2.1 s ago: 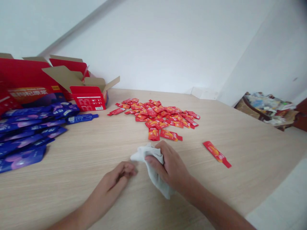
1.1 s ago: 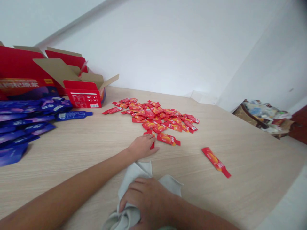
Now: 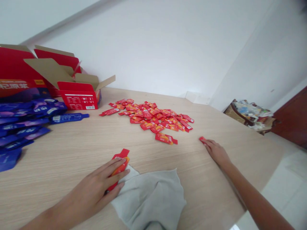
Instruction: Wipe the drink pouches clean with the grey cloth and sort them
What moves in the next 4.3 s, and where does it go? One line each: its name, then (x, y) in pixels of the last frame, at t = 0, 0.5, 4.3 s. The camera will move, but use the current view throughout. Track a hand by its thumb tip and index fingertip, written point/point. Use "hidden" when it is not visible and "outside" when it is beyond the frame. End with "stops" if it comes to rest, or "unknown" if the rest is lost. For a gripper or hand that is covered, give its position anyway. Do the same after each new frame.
grey cloth: (151, 199) (151, 199) (110, 184)
red drink pouch: (118, 168) (116, 170) (85, 221)
left hand: (119, 186)/(131, 171) (120, 186)/(127, 165) outside
right hand: (207, 145)/(201, 140) (157, 227)/(146, 180) (78, 209)/(91, 198)

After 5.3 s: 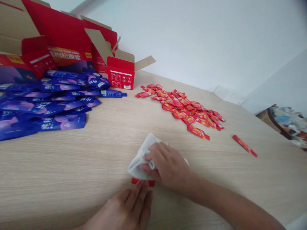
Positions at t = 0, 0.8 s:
grey cloth: (146, 160) (175, 144)
red drink pouch: (143, 180) (149, 164)
left hand: (144, 213)/(151, 198) (152, 174)/(149, 170)
right hand: (142, 166)/(146, 163) (179, 138)/(179, 139)

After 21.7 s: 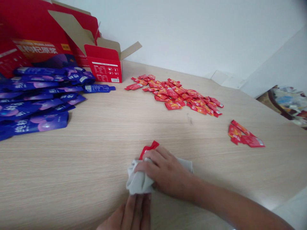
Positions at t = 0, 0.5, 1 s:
grey cloth: (143, 178) (142, 196) (171, 131)
right hand: (143, 175)/(137, 171) (148, 181)/(141, 178) (174, 132)/(170, 124)

